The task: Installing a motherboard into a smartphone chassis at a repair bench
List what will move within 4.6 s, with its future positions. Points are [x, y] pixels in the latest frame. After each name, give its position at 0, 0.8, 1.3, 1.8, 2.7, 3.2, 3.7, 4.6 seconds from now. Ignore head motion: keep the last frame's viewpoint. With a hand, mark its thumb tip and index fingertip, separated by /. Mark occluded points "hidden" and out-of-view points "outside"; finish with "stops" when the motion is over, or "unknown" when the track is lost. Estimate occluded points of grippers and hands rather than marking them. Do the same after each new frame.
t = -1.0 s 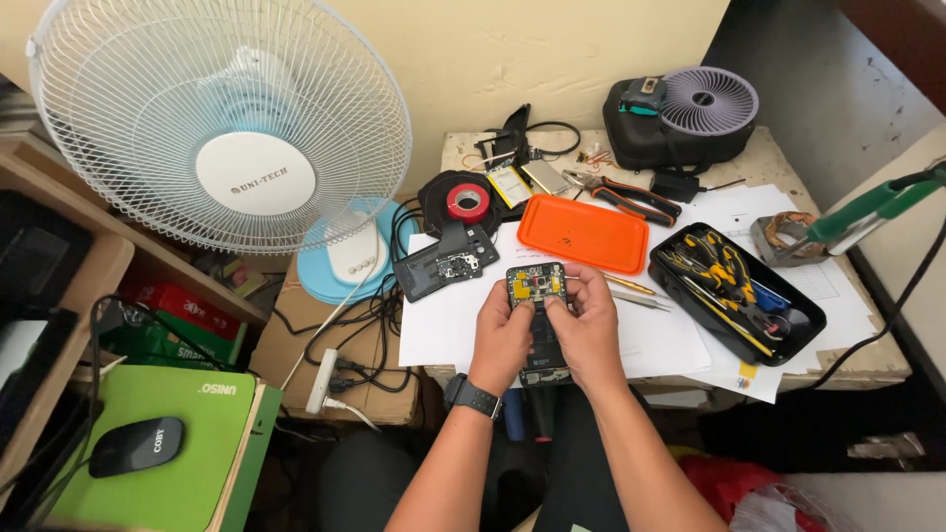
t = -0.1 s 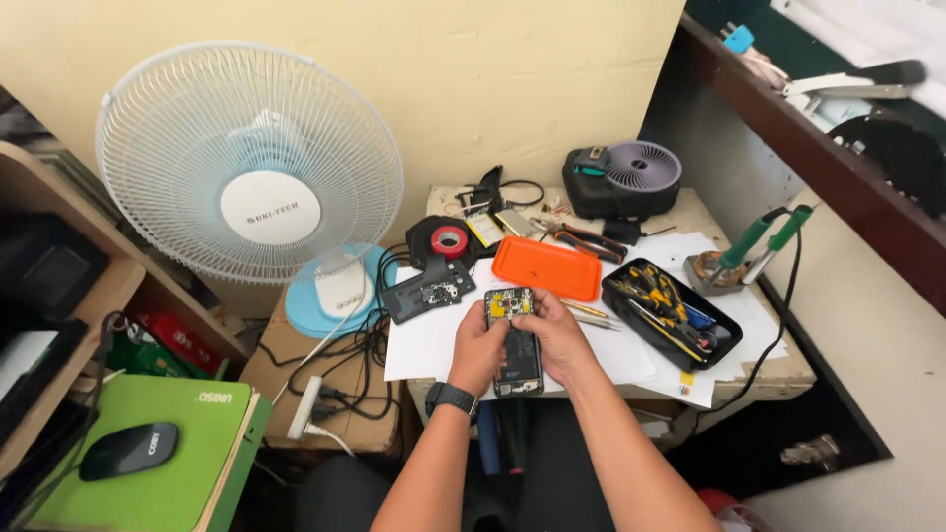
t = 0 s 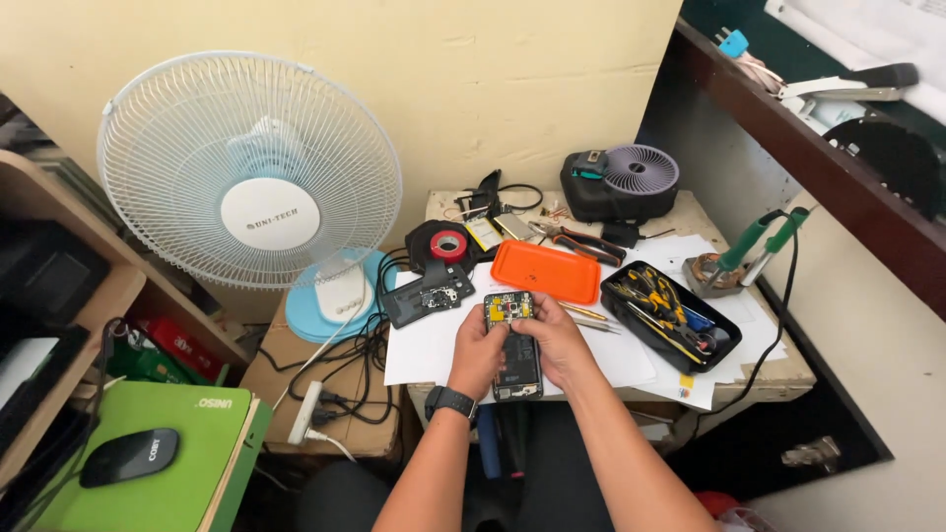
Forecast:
black smartphone with open back: [514, 346] [514, 347] [513, 347] [515, 349] [509, 341] [506, 344] [506, 325] [496, 290]
left hand: [503, 323]/[507, 310] [507, 323]/[507, 312] [508, 325]/[508, 313] [510, 327]/[512, 311] [486, 308]/[496, 307] [480, 309]/[494, 316] [474, 306]/[492, 291] [512, 323]/[472, 276]
right hand: [504, 328]/[515, 294] [506, 331]/[517, 296] [506, 328]/[516, 297] [524, 303]/[529, 298] [519, 315]/[517, 305] [518, 327]/[524, 302] [498, 371]/[509, 313] [521, 322]/[517, 296]

